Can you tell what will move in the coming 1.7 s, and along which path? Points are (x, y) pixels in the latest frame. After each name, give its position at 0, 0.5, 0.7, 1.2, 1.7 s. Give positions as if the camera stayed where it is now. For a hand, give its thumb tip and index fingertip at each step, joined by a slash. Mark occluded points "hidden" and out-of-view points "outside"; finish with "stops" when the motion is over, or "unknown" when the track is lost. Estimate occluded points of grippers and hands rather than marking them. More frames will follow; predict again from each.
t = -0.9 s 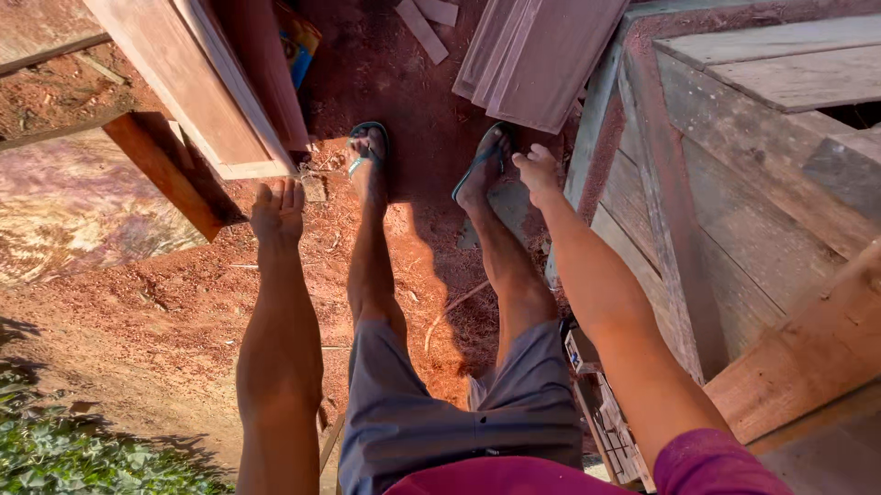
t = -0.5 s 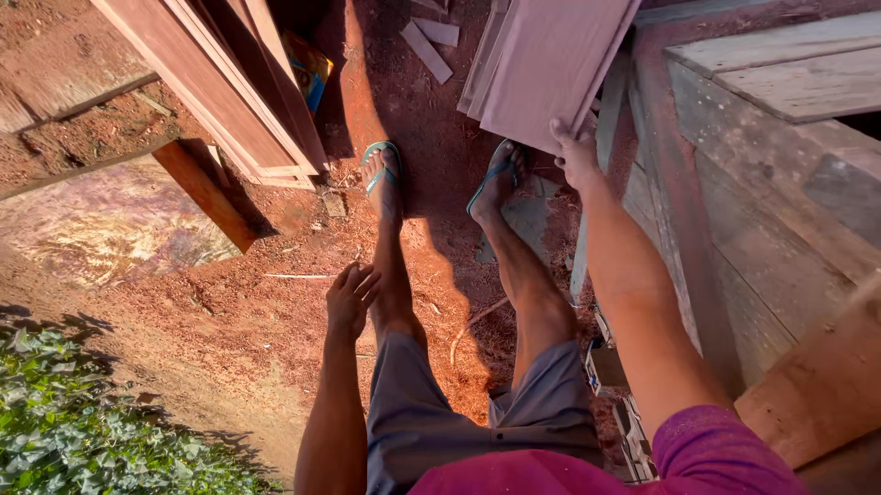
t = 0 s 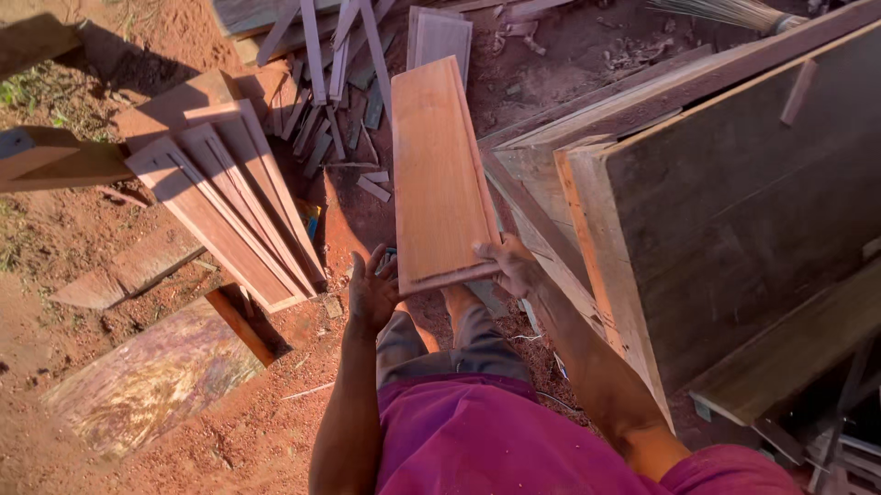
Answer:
reddish-brown wooden panel: (440, 173) (301, 294) (409, 270) (477, 203) (477, 163)
left hand: (356, 252)/(380, 246) (342, 361)/(296, 341) (402, 329)/(366, 297) (465, 265)/(425, 238) (469, 221)/(424, 195)
right hand: (478, 236)/(478, 232) (411, 406)/(412, 392) (445, 395)/(452, 382) (483, 331)/(488, 318) (493, 291)/(495, 276)

